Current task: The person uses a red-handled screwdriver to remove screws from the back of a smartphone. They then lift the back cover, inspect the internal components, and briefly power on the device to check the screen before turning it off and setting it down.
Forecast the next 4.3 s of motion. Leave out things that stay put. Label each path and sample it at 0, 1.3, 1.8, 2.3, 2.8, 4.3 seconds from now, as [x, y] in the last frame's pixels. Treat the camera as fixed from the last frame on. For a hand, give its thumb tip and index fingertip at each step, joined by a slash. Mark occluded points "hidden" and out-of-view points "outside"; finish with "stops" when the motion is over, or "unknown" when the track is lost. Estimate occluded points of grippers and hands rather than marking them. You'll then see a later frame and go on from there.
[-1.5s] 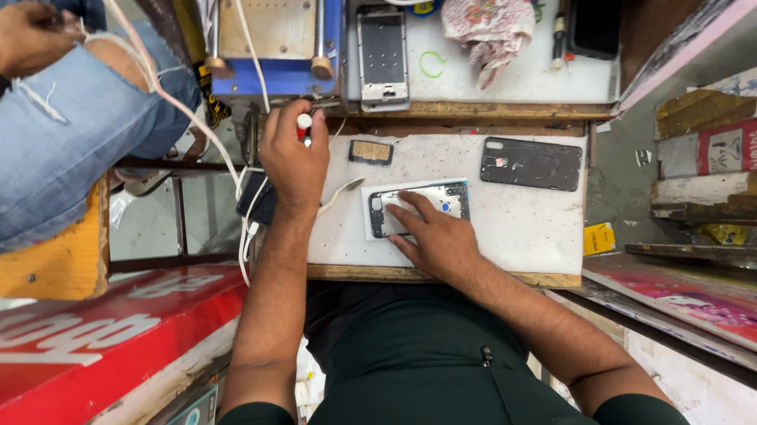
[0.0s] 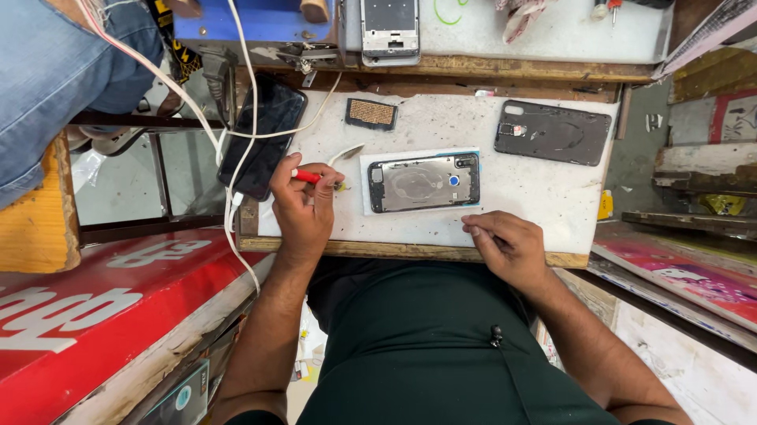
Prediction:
red-handled screwdriver: [315, 179] [438, 139] [347, 178] [443, 120] [439, 121] [474, 148]
left hand: [332, 176]/[301, 157] [460, 146]/[428, 99] [362, 179]/[315, 141] [455, 128]/[425, 73] [454, 125]/[427, 72] [481, 152]/[499, 118]
right hand: [476, 227]/[467, 217] [497, 198]/[495, 187] [498, 205]/[494, 194] [477, 204]/[480, 182] [476, 204]/[485, 184] [492, 198]/[491, 178]

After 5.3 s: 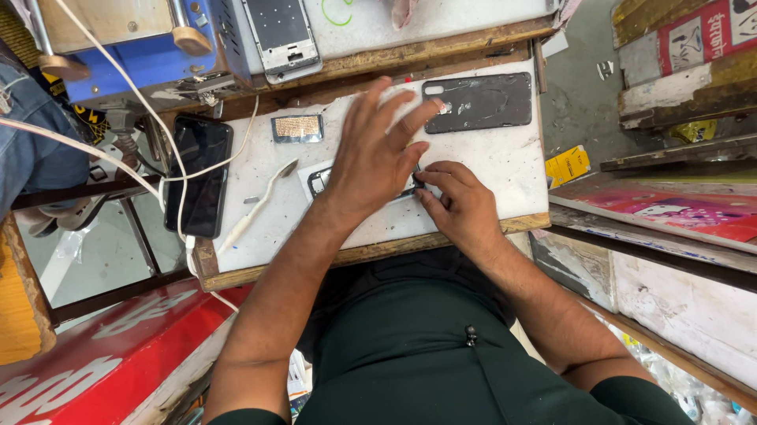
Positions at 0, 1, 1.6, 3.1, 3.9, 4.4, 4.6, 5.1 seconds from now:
red-handled screwdriver: hidden hidden [169, 154] [150, 104] [193, 103] [297, 191] [290, 211] [257, 209]
left hand: [417, 138]/[436, 105] [412, 137]/[434, 109] [187, 129]/[180, 123] [161, 80]/[136, 67] [200, 92]/[183, 73] [302, 190]/[292, 178] [295, 217]/[288, 195] [275, 205]/[225, 187]
right hand: [419, 194]/[421, 174] [419, 196]/[422, 177] [413, 172]/[427, 168] [432, 160]/[438, 164] [430, 161]/[433, 161] [433, 166]/[443, 172] [433, 167]/[438, 166] [435, 166]/[433, 161]

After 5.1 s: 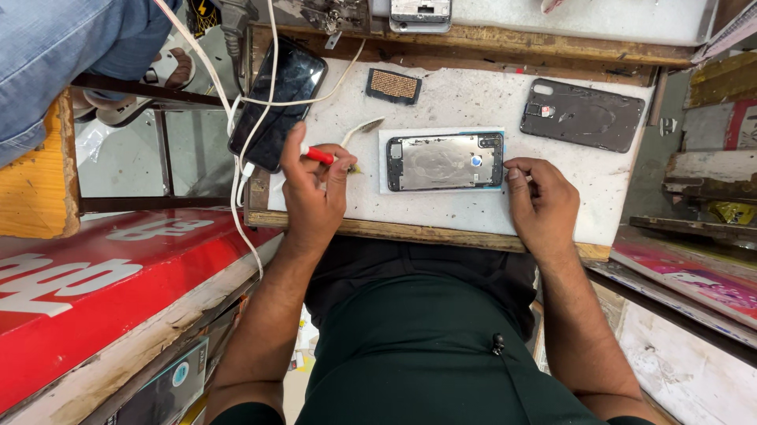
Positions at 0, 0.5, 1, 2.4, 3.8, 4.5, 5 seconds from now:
red-handled screwdriver: [328, 159] [330, 165] [340, 149] [376, 185] [371, 171] [373, 174] [345, 155]
left hand: [347, 160]/[305, 127] [345, 165]/[303, 133] [360, 145]/[312, 114] [401, 195]/[357, 151] [392, 172]/[361, 149] [395, 177]/[365, 159] [366, 155]/[321, 121]
right hand: [514, 170]/[512, 164] [502, 186]/[501, 178] [499, 185]/[496, 179] [418, 213]/[421, 205] [416, 206]/[411, 184] stops

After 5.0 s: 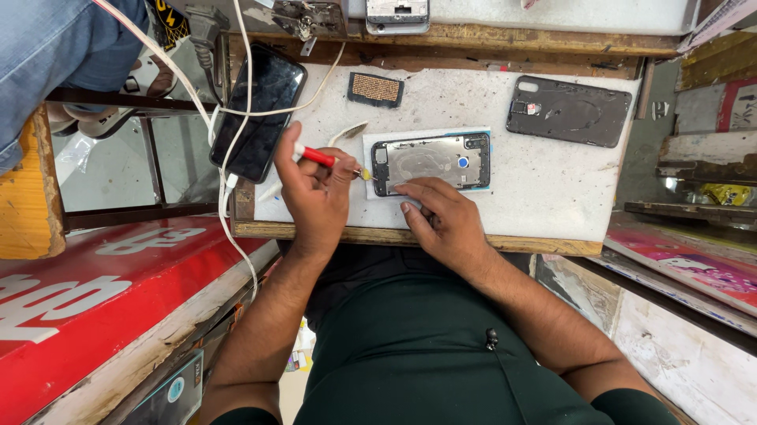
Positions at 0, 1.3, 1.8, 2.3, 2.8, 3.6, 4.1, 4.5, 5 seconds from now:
red-handled screwdriver: [330, 162] [380, 179] [384, 173] hidden hidden [313, 125] stops
smartphone with exposed metal back: [431, 164] [431, 164] [431, 164] [431, 163] [432, 163] [434, 164] [432, 165] [475, 167] [479, 160]
left hand: [352, 161]/[303, 128] [381, 194]/[404, 181] [382, 185]/[388, 163] [381, 179]/[380, 157] [378, 180]/[394, 167] [417, 177]/[419, 129] [418, 163]/[411, 150] [439, 190]/[448, 157] [438, 180]/[445, 171]
right hand: [405, 207]/[398, 187] [406, 251]/[393, 243] [423, 232]/[413, 214] [383, 225]/[387, 169] [387, 220]/[393, 170] [429, 226]/[421, 209] [463, 198]/[463, 182] [489, 150]/[452, 126] [488, 147]/[463, 124]

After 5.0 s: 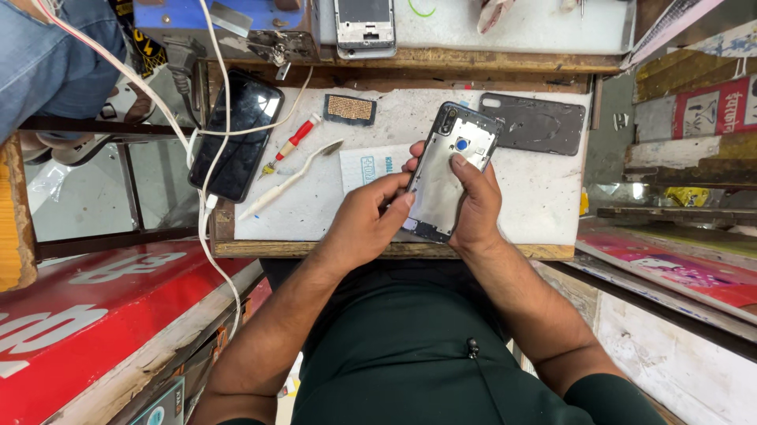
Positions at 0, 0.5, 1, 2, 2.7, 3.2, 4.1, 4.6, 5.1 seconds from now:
smartphone with exposed metal back: [450, 172] [449, 168] [435, 160] stops
left hand: [412, 192]/[418, 183] [412, 191]/[418, 182] [369, 163]/[356, 126] [409, 168]/[398, 180] [410, 170]/[401, 181] [410, 161]/[398, 173] [406, 172]/[397, 173] [403, 196]/[402, 184] [400, 178]/[406, 164]
right hand: [456, 160]/[433, 140] [456, 155]/[433, 133] [439, 149]/[422, 129] [442, 150]/[421, 132] [446, 147]/[422, 132] [443, 150]/[414, 136] [440, 147]/[417, 133] [445, 145]/[427, 132] [445, 153]/[430, 134]

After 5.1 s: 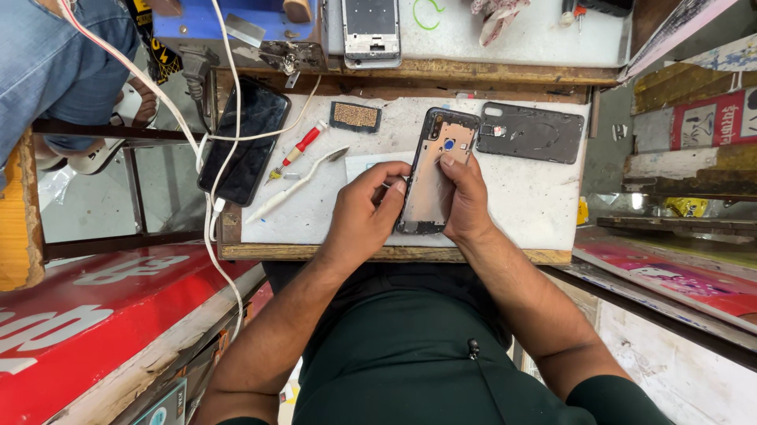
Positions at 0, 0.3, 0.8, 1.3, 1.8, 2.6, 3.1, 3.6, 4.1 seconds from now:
left hand: [403, 184]/[409, 171] [393, 190]/[400, 172] [398, 205]/[395, 173] [400, 203]/[402, 178] [402, 200]/[404, 175] [400, 214]/[406, 181] [411, 206]/[414, 175] [377, 191]/[371, 151] [271, 170]/[270, 154]

